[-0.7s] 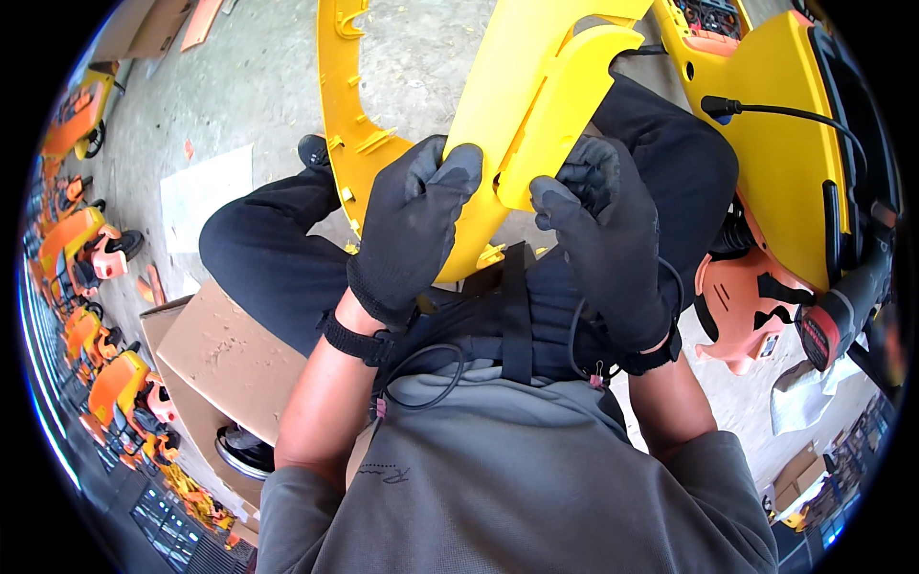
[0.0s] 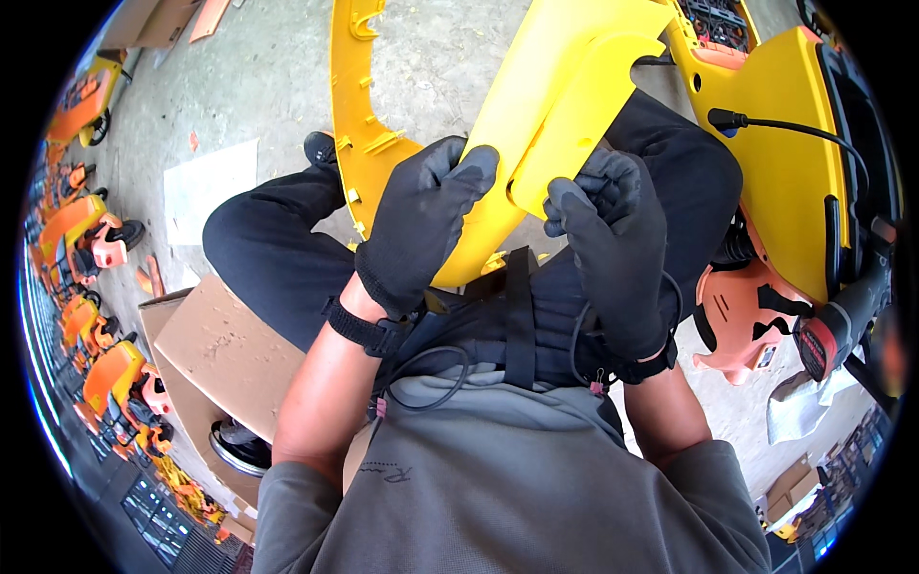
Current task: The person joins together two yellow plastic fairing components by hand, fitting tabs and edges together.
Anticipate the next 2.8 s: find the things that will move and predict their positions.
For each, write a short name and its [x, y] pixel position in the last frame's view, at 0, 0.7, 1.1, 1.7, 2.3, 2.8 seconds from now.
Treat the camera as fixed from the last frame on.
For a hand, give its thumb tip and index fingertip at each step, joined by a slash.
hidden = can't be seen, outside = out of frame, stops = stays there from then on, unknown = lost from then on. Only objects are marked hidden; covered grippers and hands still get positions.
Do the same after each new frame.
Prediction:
large curved yellow fairing: [514, 103] [527, 108] [532, 105] [538, 107] [546, 115] [543, 124]
narrow yellow trim piece: [574, 118] [582, 131] [594, 128] [599, 135] [600, 141] [598, 148]
left hand: [489, 158]/[501, 173] [499, 169]/[507, 183] [502, 168]/[510, 182] [504, 164]/[514, 184] [508, 173]/[515, 190] [496, 185]/[502, 185]

